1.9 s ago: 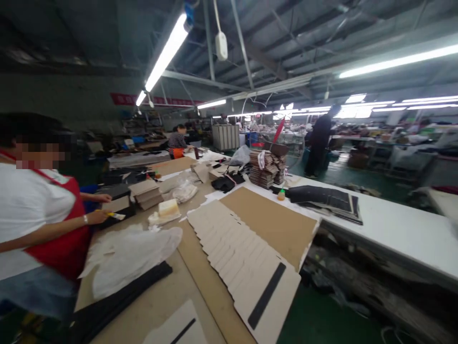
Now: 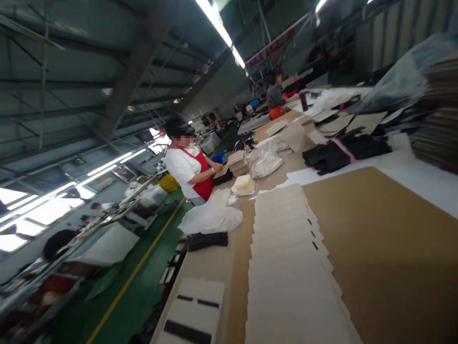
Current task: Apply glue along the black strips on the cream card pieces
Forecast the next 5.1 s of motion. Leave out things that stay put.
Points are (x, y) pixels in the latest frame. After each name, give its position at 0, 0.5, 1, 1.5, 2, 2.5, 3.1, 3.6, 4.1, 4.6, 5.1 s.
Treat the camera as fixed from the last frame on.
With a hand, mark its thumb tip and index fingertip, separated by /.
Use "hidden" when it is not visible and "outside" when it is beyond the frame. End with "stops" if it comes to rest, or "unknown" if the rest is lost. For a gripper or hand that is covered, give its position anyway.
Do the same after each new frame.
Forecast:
glue bottle with green nozzle: hidden hidden outside outside outside (112, 328) (120, 317) (121, 313) (124, 313) stops

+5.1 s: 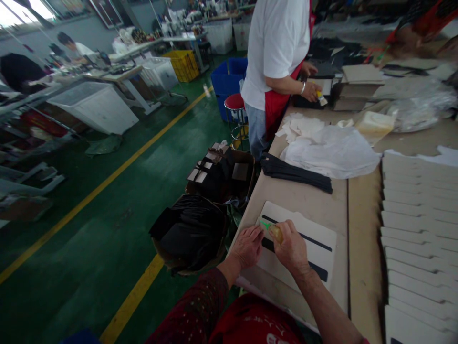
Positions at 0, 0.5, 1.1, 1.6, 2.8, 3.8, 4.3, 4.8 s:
glue bottle with green nozzle: (276, 232) (287, 237) (288, 238) (298, 245) (304, 251) (331, 267) (347, 278) (358, 285)
right hand: (274, 232)/(275, 229) (282, 235)/(286, 234) (283, 236)/(285, 235) (292, 241)/(296, 241) (302, 247)/(304, 249) (324, 260)/(328, 263) (339, 271)/(343, 272) (349, 277)/(357, 280)

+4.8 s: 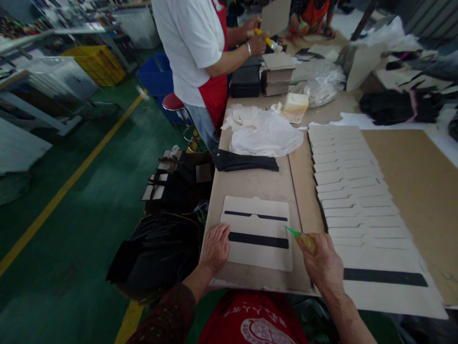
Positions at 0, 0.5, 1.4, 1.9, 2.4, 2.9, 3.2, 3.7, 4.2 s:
glue bottle with green nozzle: (306, 243) (292, 242) (310, 217) (303, 215) (289, 213) (288, 214) (286, 213) (266, 210) (248, 206)
right hand: (299, 240)/(305, 239) (285, 240)/(290, 237) (304, 214)/(313, 213) (296, 212)/(303, 211) (284, 211)/(291, 210) (282, 211)/(290, 210) (277, 209)/(285, 209) (261, 208)/(269, 207) (243, 205)/(249, 203)

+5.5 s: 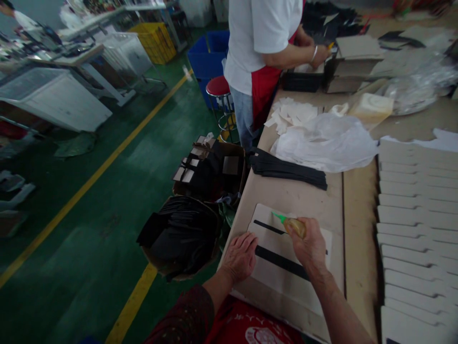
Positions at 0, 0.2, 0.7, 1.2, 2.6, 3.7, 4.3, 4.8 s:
glue bottle with green nozzle: (295, 227) (279, 220) (334, 248) (302, 234) (319, 246) (367, 314) outside outside
left hand: (253, 254)/(259, 240) (252, 254)/(259, 240) (252, 253)/(259, 239) (251, 252)/(258, 239) (250, 251)/(258, 239) (252, 247)/(257, 238) (335, 314)/(351, 310) (380, 337)/(391, 325)
right hand: (289, 224)/(295, 222) (275, 217)/(280, 215) (325, 242)/(335, 241) (297, 231)/(303, 229) (315, 241)/(322, 240) (380, 311)/(368, 305) outside outside

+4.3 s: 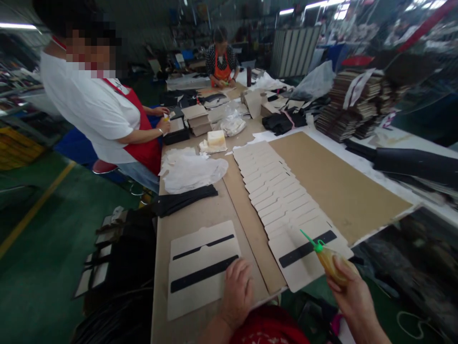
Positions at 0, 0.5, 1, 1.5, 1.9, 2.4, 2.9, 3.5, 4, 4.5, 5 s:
glue bottle with green nozzle: (332, 265) (322, 255) (308, 253) (306, 252) (304, 252) (310, 250) (319, 246) (308, 252) (324, 242) stops
left hand: (245, 280)/(250, 267) (280, 267)/(281, 253) (281, 270)/(284, 256) (281, 270)/(284, 257) (281, 270)/(284, 257) (281, 269)/(285, 256) (280, 268)/(284, 256) (280, 269)/(284, 257) (279, 268)/(284, 255) stops
right hand: (334, 257)/(334, 261) (319, 250)/(323, 249) (304, 253)/(306, 247) (303, 253)/(304, 246) (303, 252)/(303, 247) (308, 250)/(306, 246) (315, 245)/(315, 241) (307, 251)/(304, 246) (319, 242)/(321, 237) (323, 238)/(323, 235) (324, 239)/(323, 236)

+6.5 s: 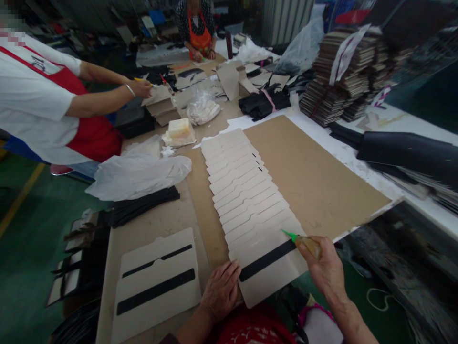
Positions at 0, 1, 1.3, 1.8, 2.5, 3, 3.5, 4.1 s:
glue bottle with green nozzle: (308, 247) (306, 230) (308, 227) (297, 233) (290, 239) (282, 242) (272, 247) (265, 253)
right hand: (302, 244)/(308, 241) (298, 227)/(307, 226) (299, 224)/(308, 224) (290, 231)/(297, 229) (281, 237)/(288, 233) (277, 240)/(283, 236) (268, 246)/(274, 241) (260, 254)/(265, 247)

